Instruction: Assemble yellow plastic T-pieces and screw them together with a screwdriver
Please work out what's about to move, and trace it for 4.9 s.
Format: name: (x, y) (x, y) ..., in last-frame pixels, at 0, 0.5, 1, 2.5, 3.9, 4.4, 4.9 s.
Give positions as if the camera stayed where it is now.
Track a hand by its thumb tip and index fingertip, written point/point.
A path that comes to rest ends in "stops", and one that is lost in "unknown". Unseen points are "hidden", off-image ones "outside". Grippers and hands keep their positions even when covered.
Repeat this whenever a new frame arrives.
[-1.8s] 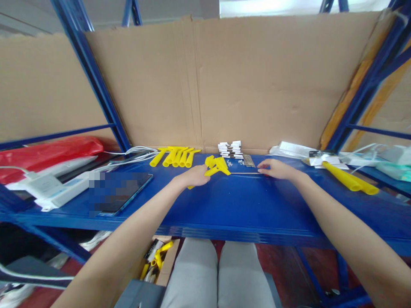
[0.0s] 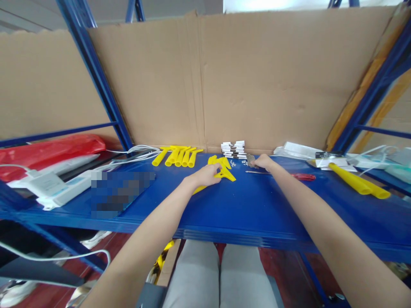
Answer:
yellow T-shaped handle: (211, 179) (212, 178) (211, 178) (212, 179) (199, 178) stops
metal scraper blade: (251, 159) (254, 159) (243, 155) (234, 174) (221, 177) stops
left hand: (219, 178)/(222, 172) (220, 178)/(224, 171) (220, 178)/(224, 173) (222, 179)/(232, 175) (211, 179)/(223, 179) (210, 178)/(216, 177) (211, 179)/(211, 177)
right hand: (250, 164)/(253, 165) (255, 159)/(258, 159) (237, 160)/(243, 160) (229, 178)/(235, 176) (234, 165)/(232, 168) (225, 167)/(226, 164) (225, 165)/(225, 163)

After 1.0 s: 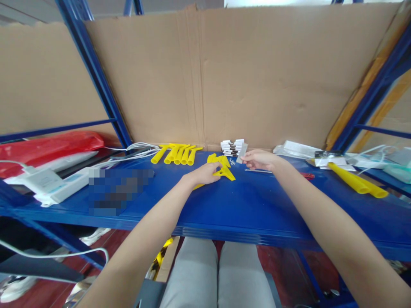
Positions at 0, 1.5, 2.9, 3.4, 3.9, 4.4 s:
yellow T-shaped handle: (211, 176) (211, 177) (198, 176) stops
metal scraper blade: (242, 153) (233, 173) (221, 175) stops
small yellow clamp plate: hidden hidden (225, 161) (225, 161) (223, 162) (233, 156)
left hand: (219, 177)/(223, 171) (221, 178)/(231, 174) (210, 177)/(222, 178) (209, 177)/(215, 175) (210, 178)/(210, 175) (211, 178)/(212, 176)
right hand: (236, 159)/(242, 159) (228, 176)/(234, 175) (233, 164)/(231, 166) (224, 165)/(225, 162) (224, 163)/(224, 162) (234, 152)/(233, 153)

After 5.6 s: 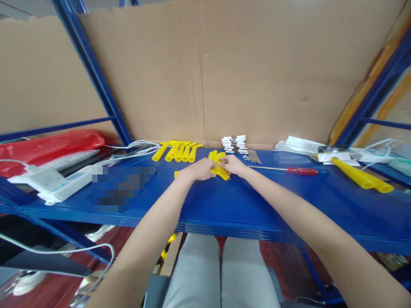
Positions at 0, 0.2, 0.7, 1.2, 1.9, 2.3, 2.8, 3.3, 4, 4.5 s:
yellow T-shaped handle: (202, 174) (202, 174) (209, 168) (213, 170) stops
small yellow clamp plate: (222, 170) (222, 172) (228, 162) (232, 163) (234, 170) stops
left hand: (214, 175)/(216, 171) (214, 175)/(222, 168) (219, 166)/(225, 163) (222, 167)/(229, 163) (225, 173)/(230, 171) (225, 174)/(230, 172) (224, 174)/(232, 173) (223, 172)/(229, 171) stops
right hand: (217, 164)/(216, 163) (217, 166)/(216, 162) (230, 150)/(232, 151) (246, 158)/(244, 160) (237, 159)/(235, 160) (238, 161)/(237, 163) (231, 161)/(229, 163) (238, 161)/(226, 165) (240, 160)/(229, 166) (229, 162)/(230, 163)

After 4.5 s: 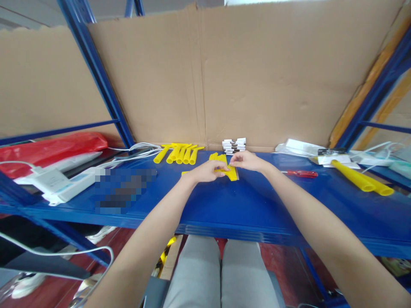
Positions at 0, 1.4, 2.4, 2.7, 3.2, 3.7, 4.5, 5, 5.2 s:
small yellow clamp plate: (233, 173) (235, 174) (238, 177) (235, 172) (230, 171) (229, 159) (215, 156) (219, 160) (220, 160)
left hand: (224, 175)/(228, 174) (225, 175)/(232, 173) (228, 178)/(234, 176) (225, 174)/(231, 172) (222, 172)/(230, 162) (219, 164)/(227, 154) (220, 162)/(218, 159) (222, 165)/(222, 161) (224, 166)/(224, 162)
right hand: (229, 164)/(231, 165) (230, 166)/(230, 163) (233, 170)/(231, 165) (231, 162)/(232, 162) (225, 168)/(225, 168) (229, 153)/(228, 157) (246, 163)/(246, 164) stops

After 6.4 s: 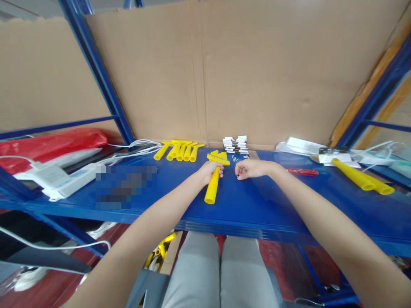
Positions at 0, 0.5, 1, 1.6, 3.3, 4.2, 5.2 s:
red-handled screwdriver: (288, 171) (288, 171) (288, 171) (288, 171) hidden (270, 154) (267, 147)
small silver screw: (238, 177) (232, 166) (231, 162) (230, 161) hidden hidden hidden
right hand: (237, 179)/(237, 177) (234, 169)/(233, 171) (228, 164)/(232, 164) (227, 161)/(233, 161) unknown

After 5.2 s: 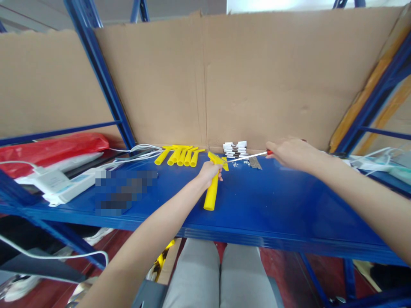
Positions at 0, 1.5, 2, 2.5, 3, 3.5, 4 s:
yellow T-shaped handle: (213, 182) (202, 178) stops
red-handled screwdriver: (267, 153) (256, 170) stops
left hand: (222, 167)/(222, 165) (213, 167)/(213, 165) stops
right hand: (266, 153)/(267, 153) (258, 171)/(257, 170) stops

